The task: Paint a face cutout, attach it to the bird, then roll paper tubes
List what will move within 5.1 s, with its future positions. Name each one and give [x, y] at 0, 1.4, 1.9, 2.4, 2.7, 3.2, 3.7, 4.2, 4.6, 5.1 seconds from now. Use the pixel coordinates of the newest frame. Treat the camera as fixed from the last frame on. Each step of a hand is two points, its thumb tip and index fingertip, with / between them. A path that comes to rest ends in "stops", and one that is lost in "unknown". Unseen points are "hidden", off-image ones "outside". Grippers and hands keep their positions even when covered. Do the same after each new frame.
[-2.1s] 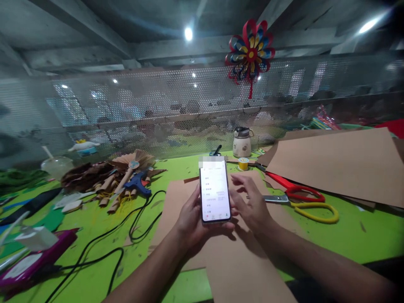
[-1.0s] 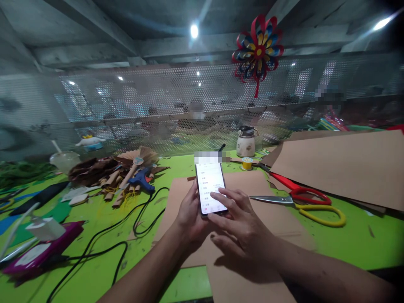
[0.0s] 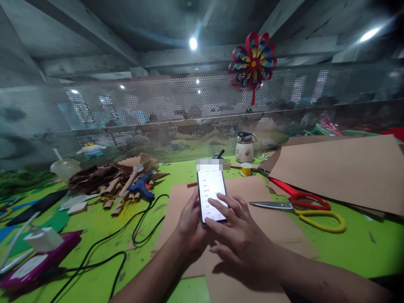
left hand: [204, 189]/[223, 189] [204, 191]/[225, 191] [204, 191]/[222, 190] [204, 190]/[224, 191] [204, 190]/[223, 190] [200, 188]/[217, 187] [196, 187]/[216, 187] [197, 187]/[213, 185] [198, 187]/[214, 184] [195, 186]/[215, 186]
right hand: [215, 248]/[207, 224] [231, 210]/[227, 189] [230, 210]/[225, 191] [231, 213]/[225, 203] [230, 213]/[225, 203] [229, 214]/[223, 206] [230, 217]/[221, 210] [229, 217]/[221, 204] [227, 219]/[220, 203] [224, 225]/[216, 211]

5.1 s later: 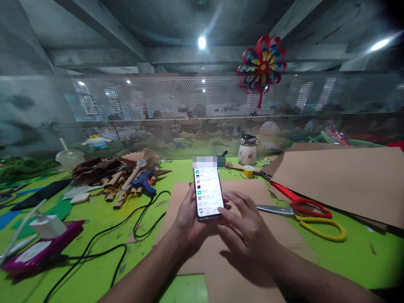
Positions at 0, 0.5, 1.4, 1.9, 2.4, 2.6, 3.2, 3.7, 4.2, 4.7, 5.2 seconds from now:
smartphone with lit screen: [208, 189] [208, 190] [224, 198] [227, 201] [214, 191] stops
left hand: [198, 185]/[218, 186] [199, 185]/[217, 184] [213, 191]/[231, 194] [218, 194]/[235, 197] [204, 187]/[223, 190] [200, 186]/[221, 189] [201, 186]/[220, 186] [200, 186]/[219, 185] [199, 186]/[220, 189] stops
right hand: [226, 225]/[219, 211] [224, 224]/[220, 199] [230, 198]/[230, 176] [226, 198]/[227, 176] [235, 207]/[230, 193] [231, 214]/[224, 201] [229, 219]/[220, 203] [224, 224]/[218, 204] [233, 208]/[231, 203] [232, 201]/[227, 205] [231, 205]/[222, 203]

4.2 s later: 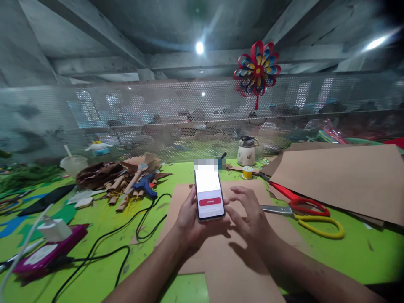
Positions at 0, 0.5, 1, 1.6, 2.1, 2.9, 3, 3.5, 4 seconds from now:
right hand: [231, 208]/[229, 203] [231, 201]/[226, 206] [229, 205]/[221, 203] [229, 206]/[222, 204] [230, 205]/[222, 204] [227, 208]/[225, 188] stops

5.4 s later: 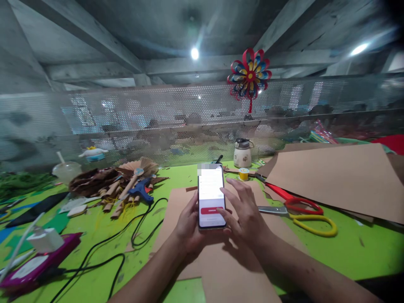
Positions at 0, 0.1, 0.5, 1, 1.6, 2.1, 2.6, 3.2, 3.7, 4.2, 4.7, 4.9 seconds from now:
left hand: [202, 193]/[219, 193] [201, 193]/[220, 195] [202, 193]/[221, 194] [203, 194]/[219, 193] [203, 194]/[220, 193] [203, 194]/[222, 194] [202, 194]/[219, 194] [202, 194]/[219, 194] [203, 194]/[224, 198] [203, 194]/[224, 198] [203, 193]/[228, 202] [204, 194]/[226, 199]
right hand: [222, 210]/[222, 192] [222, 210]/[221, 193] [221, 210]/[220, 191] [221, 204]/[220, 185] [223, 198]/[221, 181] [223, 202]/[222, 185] [221, 209]/[220, 191] [223, 198]/[222, 180] [225, 193]/[224, 177] [225, 193]/[224, 176] [232, 190]/[225, 174] [228, 196]/[222, 181]

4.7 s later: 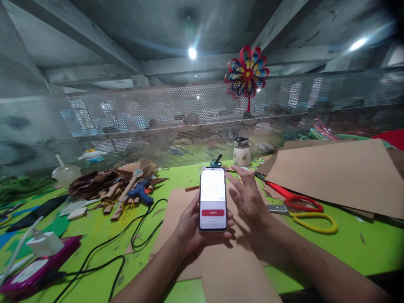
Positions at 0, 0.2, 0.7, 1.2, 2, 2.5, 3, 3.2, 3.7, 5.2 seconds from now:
left hand: [202, 193]/[228, 201] [202, 194]/[225, 199] [203, 194]/[218, 193] [201, 194]/[218, 194] [197, 192]/[217, 192] [196, 192]/[220, 197] [198, 193]/[219, 195] [198, 193]/[220, 196] [198, 191]/[221, 196] [239, 236]/[233, 223]
right hand: [231, 189]/[224, 174] [227, 196]/[221, 180] [214, 213]/[210, 192] [221, 208]/[217, 190] [221, 212]/[218, 191] [229, 194]/[225, 202] [217, 204]/[210, 204] [216, 204]/[211, 203] [216, 202]/[214, 201] unknown

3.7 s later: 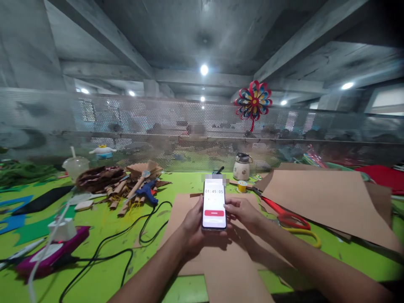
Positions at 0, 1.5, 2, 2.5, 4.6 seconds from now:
smartphone with lit screen: [214, 201] hidden hidden [194, 167] [194, 167]
left hand: [208, 197]/[226, 203] [236, 244]/[230, 232] unknown

